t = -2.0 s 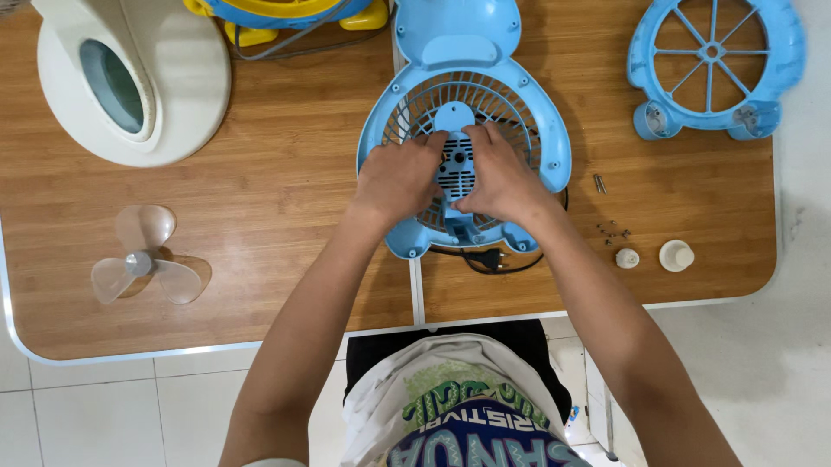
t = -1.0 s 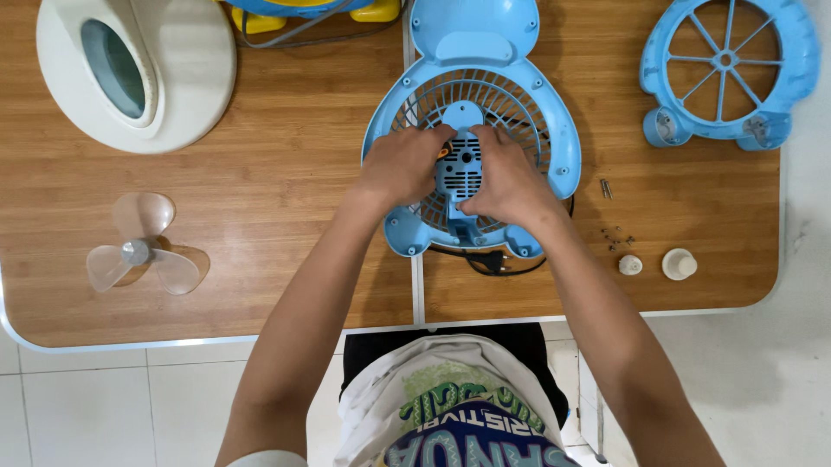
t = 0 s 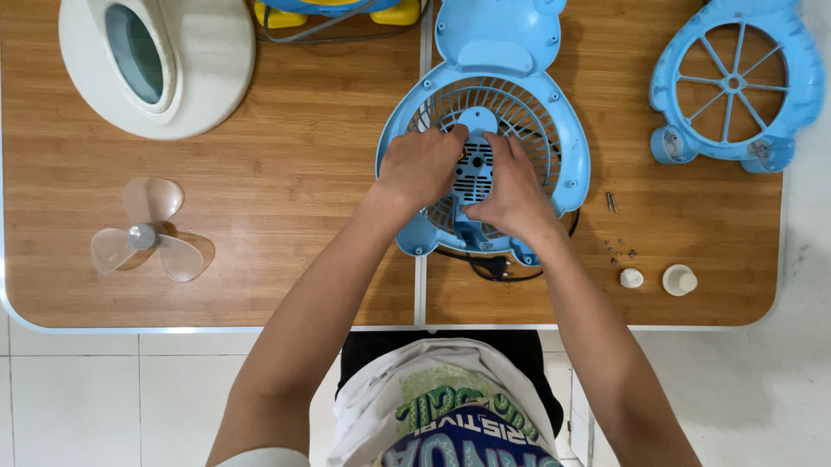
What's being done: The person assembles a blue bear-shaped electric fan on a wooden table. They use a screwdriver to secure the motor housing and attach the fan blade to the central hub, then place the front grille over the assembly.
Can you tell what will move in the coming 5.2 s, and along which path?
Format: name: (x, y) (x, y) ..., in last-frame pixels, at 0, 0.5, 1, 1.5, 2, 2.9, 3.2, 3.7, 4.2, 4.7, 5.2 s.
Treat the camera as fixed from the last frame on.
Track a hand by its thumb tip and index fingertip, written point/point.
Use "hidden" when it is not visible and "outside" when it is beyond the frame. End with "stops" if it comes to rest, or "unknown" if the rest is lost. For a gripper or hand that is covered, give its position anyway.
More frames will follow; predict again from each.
orange and black screwdriver: (462, 154) (463, 161) (463, 163) (463, 164) (463, 166) (462, 167) (494, 170) (551, 174) (620, 180) (663, 231) (662, 226)
blue bear-shaped fan body with motor housing: (478, 161) (478, 164) (478, 164) (479, 163) (479, 164) (478, 164) (478, 164) (476, 162) (494, 172) stops
left hand: (441, 174)/(453, 141) (449, 190)/(455, 147) (447, 192)/(455, 147) (452, 192)/(452, 161) (452, 196)/(447, 167) (454, 186)/(447, 162) (451, 179)/(462, 143) (450, 181)/(458, 145) (614, 199)/(614, 167) (635, 228)/(653, 217) (634, 224)/(650, 218)
right hand: (468, 214)/(487, 135) (462, 213)/(484, 134) (461, 215)/(484, 137) (473, 216)/(488, 139) (472, 221)/(489, 132) (473, 219)/(495, 128) (473, 219)/(493, 128) (482, 211)/(506, 135) (654, 208)/(657, 192) (653, 238)/(656, 235) (643, 234)/(649, 234)

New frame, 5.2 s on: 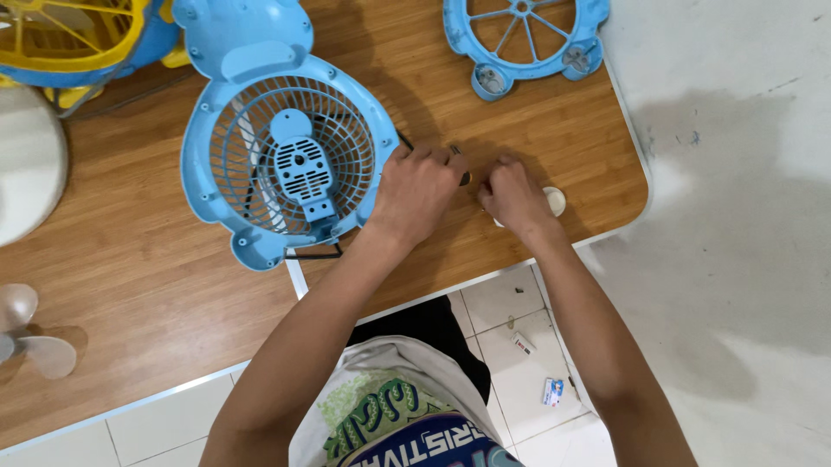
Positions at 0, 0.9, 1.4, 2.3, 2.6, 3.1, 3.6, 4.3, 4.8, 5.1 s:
orange and black screwdriver: (464, 178) (237, 146) (226, 134) (235, 136) (235, 133) (240, 128) (244, 130) (252, 119) stops
blue bear-shaped fan body with motor housing: (299, 160) (299, 160) (299, 160) (299, 160) (299, 160) (299, 160) (299, 160) (293, 189) stops
left hand: (440, 184)/(450, 174) (261, 150)/(224, 120) (251, 143)/(214, 118) (257, 143)/(224, 124) (255, 139)/(223, 117) (262, 137)/(229, 116) (262, 137)/(236, 121) (257, 132)/(245, 95) (248, 131)/(249, 90) (244, 132)/(249, 89)
right hand: (486, 190)/(493, 188) (311, 142)/(307, 133) (291, 150)/(289, 142) (292, 149)/(291, 141) (290, 150)/(284, 137) (296, 151)/(291, 140) (296, 149)/(293, 140) (299, 185)/(298, 139) (297, 182)/(309, 151) (299, 179)/(306, 144)

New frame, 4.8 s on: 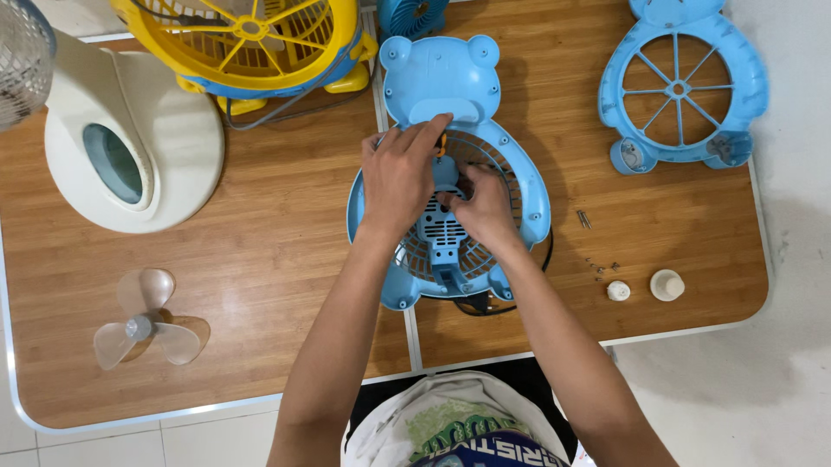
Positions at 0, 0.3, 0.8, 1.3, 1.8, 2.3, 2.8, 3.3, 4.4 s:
left hand: (428, 149)/(446, 115) (423, 150)/(446, 113) (427, 147)/(445, 115) (443, 148)/(449, 113) (434, 142)/(436, 115) (435, 144)/(448, 114) (438, 140)/(443, 120) (441, 141)/(445, 113) (449, 140)/(437, 130)
right hand: (439, 198)/(453, 169) (442, 196)/(454, 163) (443, 196)/(444, 163) (447, 193)/(436, 163) (443, 196)/(455, 160) (442, 198)/(451, 158) (442, 199)/(448, 154) stops

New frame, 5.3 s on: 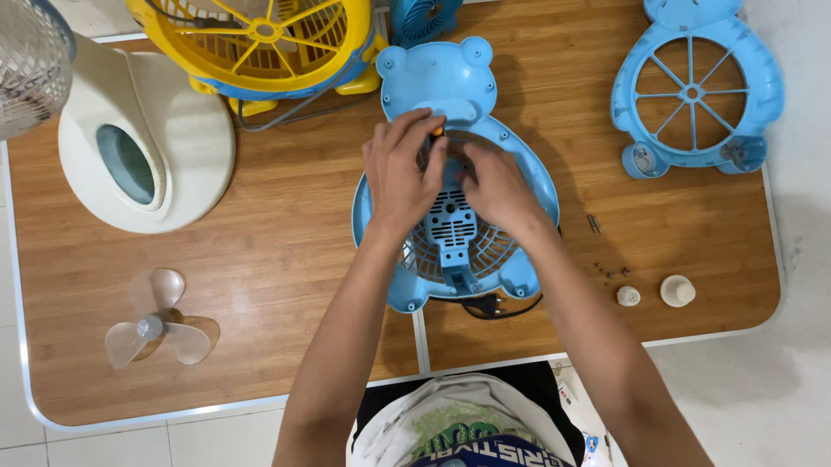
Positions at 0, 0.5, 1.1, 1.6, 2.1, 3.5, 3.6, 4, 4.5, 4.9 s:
orange and black screwdriver: (436, 134) (447, 136) (448, 140) (447, 141) (452, 147) (447, 141) (446, 141) (447, 141) (452, 140) (443, 138)
left hand: (442, 145)/(440, 119) (447, 146)/(445, 128) (447, 146)/(451, 129) (460, 149)/(441, 128) (441, 153)/(458, 132) (457, 154)/(450, 125) (462, 149)/(442, 126) (461, 148)/(442, 136) (454, 150)/(455, 128) (455, 147)/(436, 134)
right hand: (463, 174)/(458, 147) (451, 153)/(436, 125) (456, 158)/(446, 136) (457, 155)/(446, 135) (453, 161)/(442, 147) (455, 156)/(449, 144) (455, 156)/(461, 152) (458, 160)/(447, 145) (454, 154)/(448, 137) (453, 159)/(450, 145)

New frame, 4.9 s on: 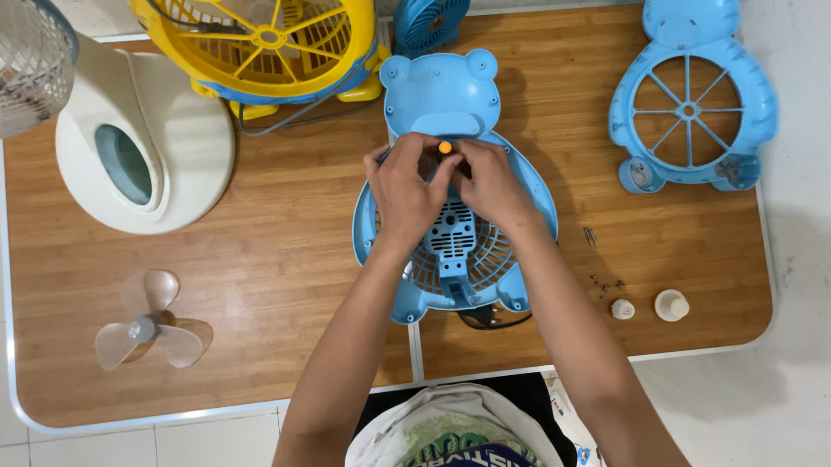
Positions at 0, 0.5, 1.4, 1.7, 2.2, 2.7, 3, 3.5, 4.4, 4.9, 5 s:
left hand: (457, 158)/(439, 145) (465, 157)/(452, 140) (457, 158)/(452, 146) (461, 156)/(444, 150) (458, 155)/(447, 147) (455, 153)/(452, 138) (458, 156)/(442, 142) (454, 156)/(453, 140) (456, 151)/(442, 141) (452, 152)/(453, 132) (452, 151)/(453, 130)

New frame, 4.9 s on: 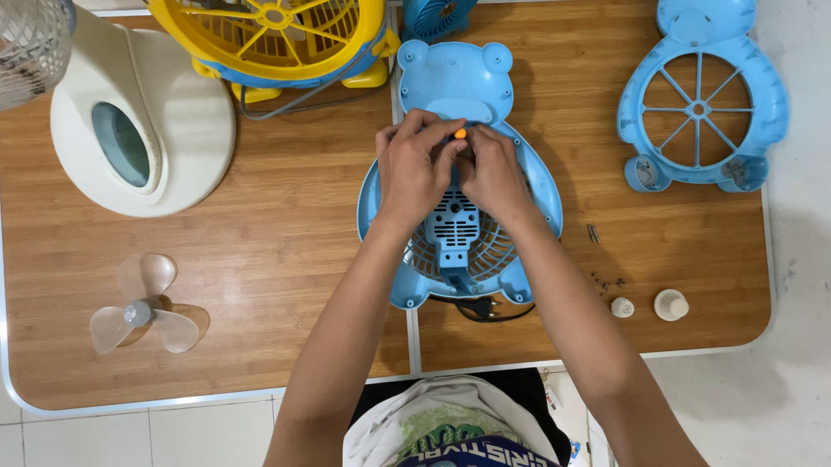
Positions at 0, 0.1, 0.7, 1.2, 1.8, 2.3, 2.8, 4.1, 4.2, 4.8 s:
orange and black screwdriver: (460, 135) (460, 133) (444, 135) (562, 143) (613, 194) (608, 190) (578, 168) (421, 175) (422, 178) (425, 184)
left hand: (460, 144)/(462, 124) (460, 143)/(462, 122) (445, 148)/(442, 125) (568, 159)/(567, 125) (612, 208)/(620, 182) (610, 203)/(613, 176) (581, 169)/(584, 138) (434, 183)/(421, 159) (434, 187)/(422, 163) (438, 191)/(429, 167)
right hand: (461, 150)/(460, 143) (460, 150)/(460, 142) (463, 180)/(454, 138) (567, 187)/(571, 169) (603, 218)/(602, 208) (598, 217)/(604, 205) (581, 205)/(585, 189) (444, 213)/(442, 203) stops

